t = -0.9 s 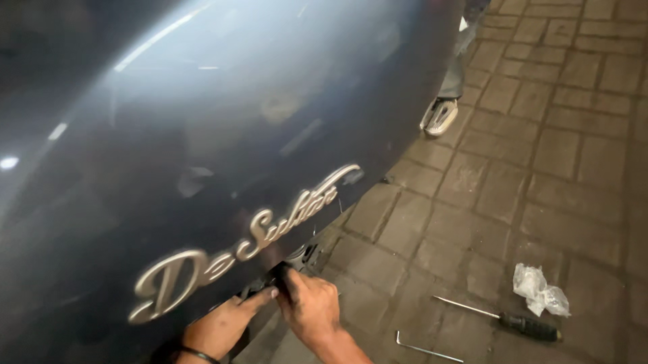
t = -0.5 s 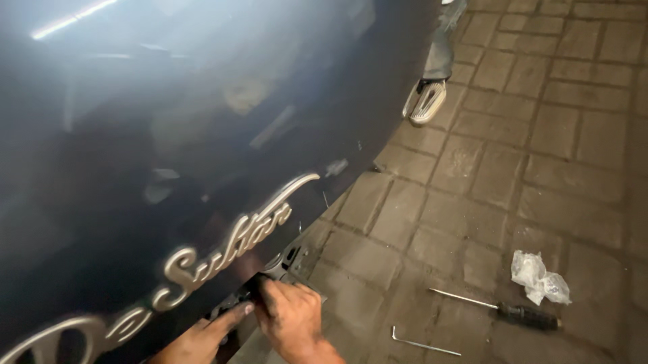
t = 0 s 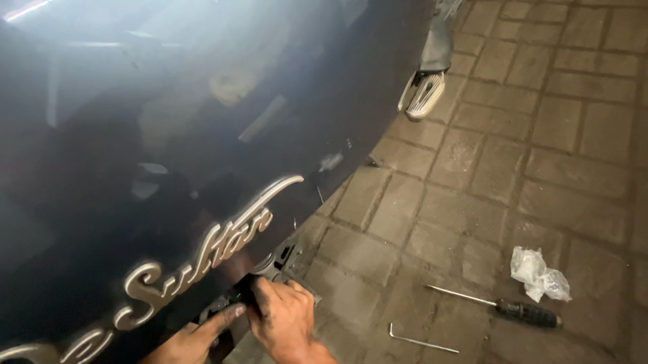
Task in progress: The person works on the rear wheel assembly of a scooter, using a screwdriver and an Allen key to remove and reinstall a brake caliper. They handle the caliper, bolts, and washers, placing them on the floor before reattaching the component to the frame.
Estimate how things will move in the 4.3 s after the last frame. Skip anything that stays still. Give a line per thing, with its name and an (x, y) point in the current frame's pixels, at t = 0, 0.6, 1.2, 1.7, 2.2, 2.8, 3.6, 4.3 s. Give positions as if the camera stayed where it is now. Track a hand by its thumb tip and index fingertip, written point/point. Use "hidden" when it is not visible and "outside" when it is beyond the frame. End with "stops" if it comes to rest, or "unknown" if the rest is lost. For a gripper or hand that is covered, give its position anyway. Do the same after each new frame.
black brake caliper: (240, 295) (238, 300) (235, 289) (230, 292) (236, 283) (235, 286) (241, 280) (255, 261)
left hand: (235, 320)/(231, 298) (232, 317)/(241, 317) (239, 313)/(201, 330) (240, 315)/(220, 305) (239, 313)/(215, 278) (239, 311)/(215, 272) (247, 300)/(227, 263) (250, 286)/(212, 240)
right hand: (246, 305)/(250, 288) (248, 311)/(256, 295) (251, 305)/(252, 291) (246, 309)/(240, 283) (248, 295)/(246, 270) (248, 297)/(248, 275) (253, 294)/(254, 267) (262, 278)/(256, 250)

